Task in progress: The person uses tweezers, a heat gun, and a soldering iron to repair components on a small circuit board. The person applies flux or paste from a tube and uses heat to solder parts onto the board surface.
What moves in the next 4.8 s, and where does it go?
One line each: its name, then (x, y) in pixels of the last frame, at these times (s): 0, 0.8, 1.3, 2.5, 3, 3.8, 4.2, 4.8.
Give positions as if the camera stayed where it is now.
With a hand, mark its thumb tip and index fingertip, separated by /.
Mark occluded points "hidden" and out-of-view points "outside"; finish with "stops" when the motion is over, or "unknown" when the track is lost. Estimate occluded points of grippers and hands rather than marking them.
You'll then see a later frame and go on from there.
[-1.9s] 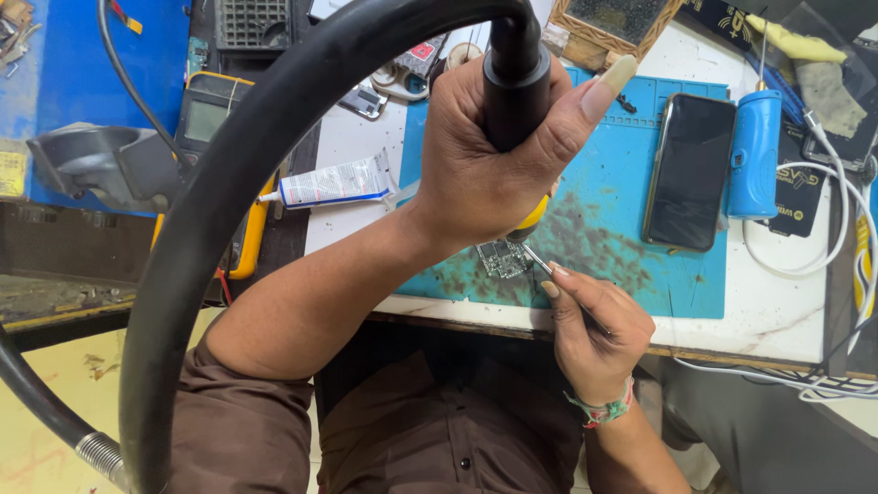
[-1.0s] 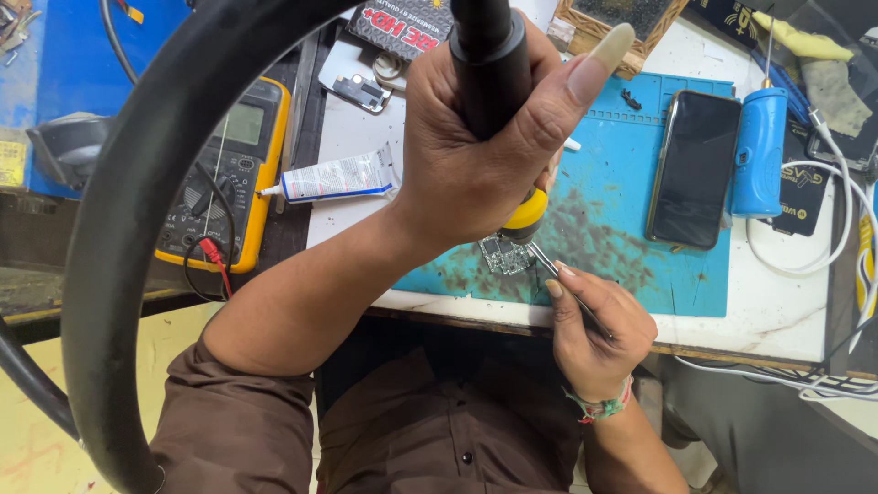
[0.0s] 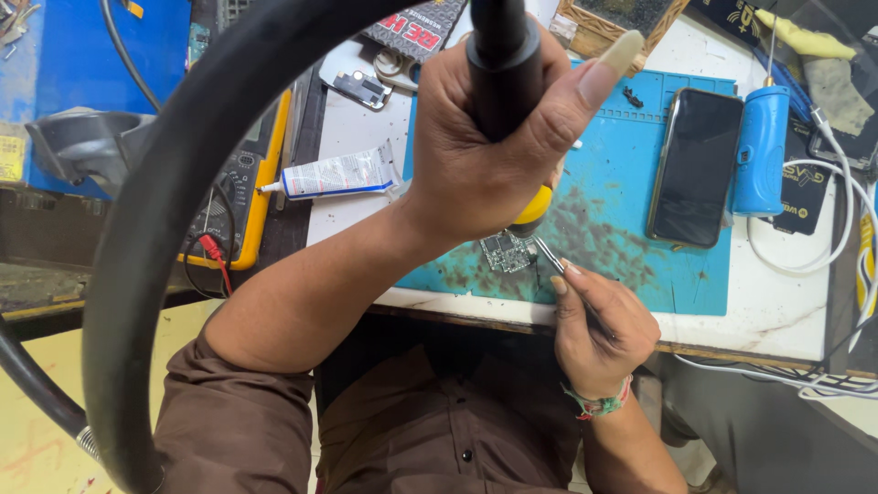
black and yellow heat gun: (506, 107) (369, 364) outside (85, 184) stops
curved metal tweezers: (572, 281) (582, 284) (582, 292) (575, 297) (579, 292) (590, 288) (597, 284) (601, 284)
white flux syringe with green stripe: (401, 191) (401, 191) (401, 191) (401, 191) (401, 191) (401, 191) (487, 180) (517, 245)
left hand: (597, 82)/(558, 129) (313, 349)/(373, 342) outside (158, 340)/(141, 315) (192, 291)/(167, 280) (417, 285)/(401, 252) (463, 186)/(448, 159) (477, 249)/(472, 219)
right hand: (559, 277)/(571, 265) (569, 275)/(584, 261) (570, 286)/(584, 272) (560, 289)/(575, 275) (567, 286)/(582, 271) (576, 282)/(593, 268) (584, 282)/(605, 266) (594, 282)/(607, 272)

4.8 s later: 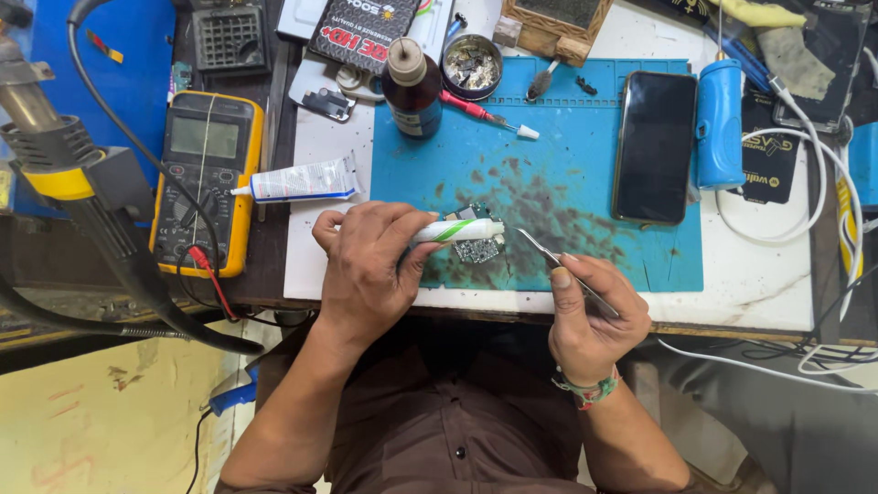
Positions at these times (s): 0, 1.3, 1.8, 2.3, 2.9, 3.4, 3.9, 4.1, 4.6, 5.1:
curved metal tweezers: (565, 270) (556, 263) (546, 255) (539, 252) (535, 254) stops
left hand: (438, 245)/(430, 217) (427, 241)/(420, 211) (426, 236)/(422, 208) (424, 234)/(422, 206) (424, 235)/(422, 207) (424, 234)/(425, 208) (423, 236)/(423, 208) (423, 235)/(423, 207) (420, 235)/(423, 207) (416, 240)/(421, 209)
right hand: (558, 269)/(569, 258) (550, 264)/(560, 251) (540, 259)/(551, 248) (531, 259)/(543, 250) (523, 260)/(534, 251) stops

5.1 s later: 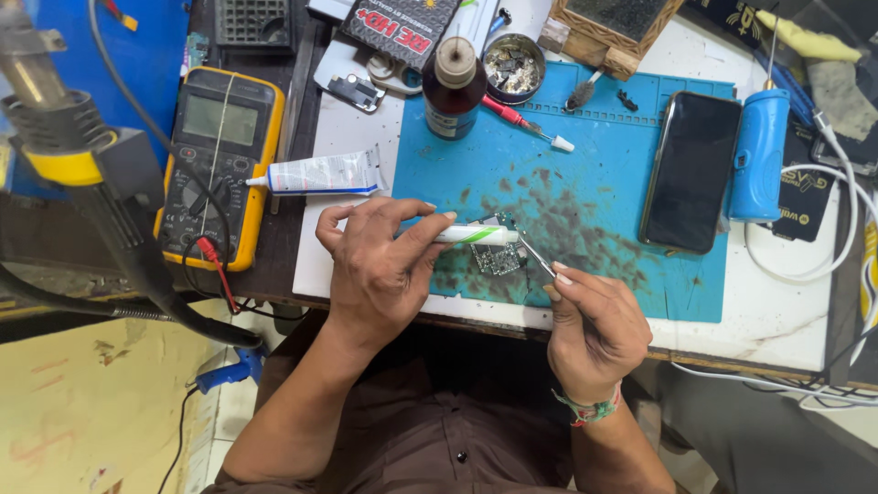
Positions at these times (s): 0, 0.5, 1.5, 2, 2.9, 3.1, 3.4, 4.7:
white flux syringe with green stripe: (458, 233) (451, 222) (439, 196) (463, 179) (444, 197) (463, 217) (475, 230) (471, 228)
left hand: (438, 247)/(447, 217) (437, 238)/(436, 211) (467, 259)/(448, 221) (499, 278)/(476, 223) (456, 217)/(434, 180) (453, 230)/(457, 203) (459, 239)/(471, 216) (450, 235)/(466, 215)
right hand: (547, 280)/(561, 276) (556, 278)/(569, 273) (551, 280)/(561, 275) (549, 278)/(559, 273) (558, 282)/(571, 273) (563, 277)/(579, 267) (561, 277)/(576, 267) (542, 283)/(555, 279)

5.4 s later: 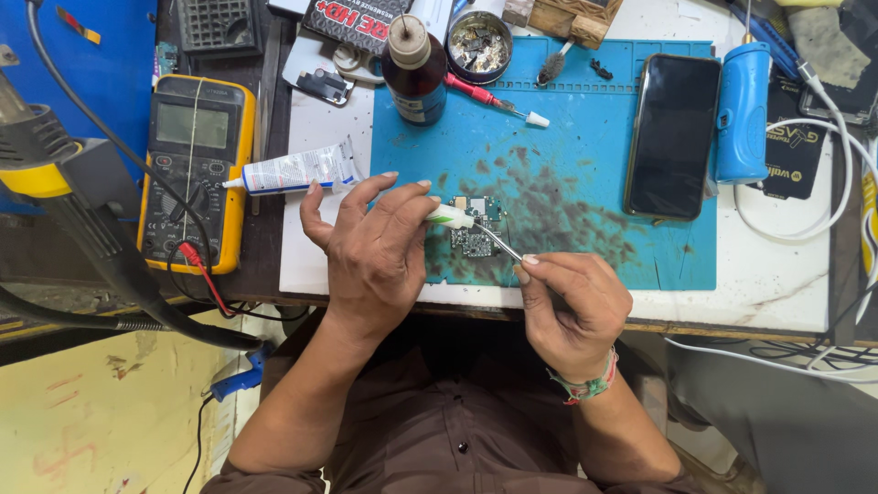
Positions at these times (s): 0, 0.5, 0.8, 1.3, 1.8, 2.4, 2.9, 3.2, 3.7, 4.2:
curved metal tweezers: (523, 261) (522, 260) (520, 259) (523, 259) (546, 249) (539, 265) (538, 266) (536, 267) (535, 268) (556, 240)
white flux syringe with green stripe: (440, 214) (440, 214) (441, 214) (438, 213) (417, 181) stops
left hand: (422, 223)/(433, 201) (420, 222)/(433, 203) (418, 223)/(434, 204) (419, 222)/(430, 198) (478, 256)/(455, 209) (479, 264)/(453, 199) (477, 269)/(445, 205) stops
right hand: (518, 267)/(530, 261) (517, 265)/(530, 262) (516, 265)/(527, 262) (521, 266)/(533, 260) (542, 259)/(553, 246) (537, 267)/(544, 259) (532, 269)/(540, 266) (531, 269)/(537, 265) (530, 270)/(536, 266) (555, 252)/(564, 237)

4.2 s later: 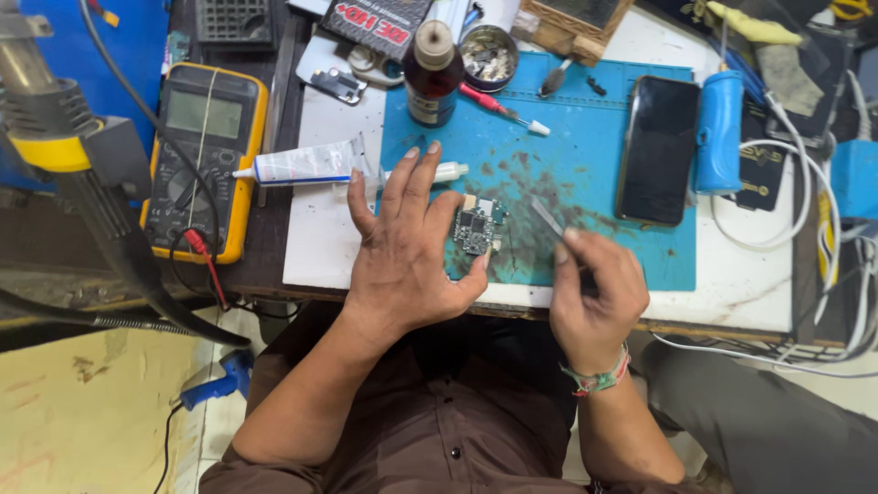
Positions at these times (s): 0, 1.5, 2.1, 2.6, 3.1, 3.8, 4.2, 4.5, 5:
curved metal tweezers: (562, 235) (587, 201) stops
small circuit board: (477, 225) (484, 229) (485, 237) (486, 236) (488, 235) stops
green soldering iron: hidden hidden (589, 281) (577, 300) stops
left hand: (482, 258)/(455, 201) (493, 268)/(464, 208) (490, 275)/(468, 207) (488, 276)/(467, 213) stops

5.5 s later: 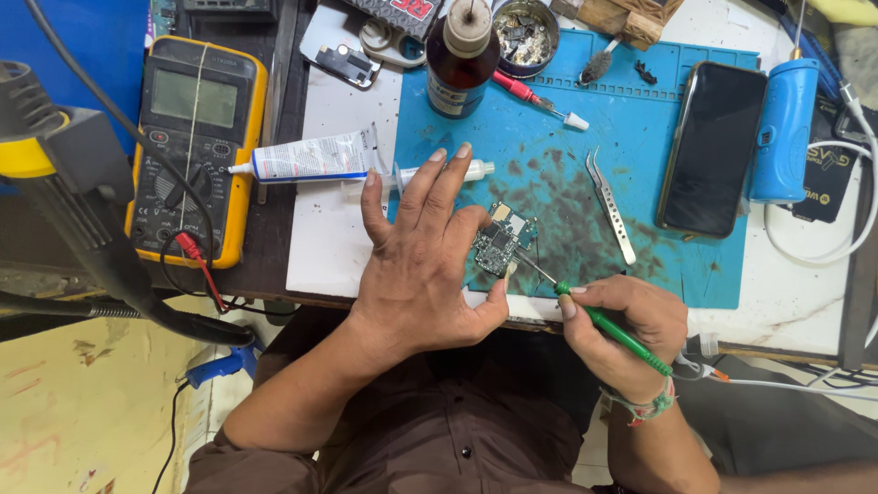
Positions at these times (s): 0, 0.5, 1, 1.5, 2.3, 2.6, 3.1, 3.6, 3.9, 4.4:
green soldering iron: (594, 313) (594, 316) (598, 316) (597, 319) (618, 299) (614, 311) (604, 308) stops
right hand: (568, 298)/(581, 292) (569, 300)/(582, 295) (570, 301)/(584, 295) (571, 299)/(584, 295) (602, 286)/(610, 275) (585, 292)/(598, 288) (577, 293)/(588, 290) stops

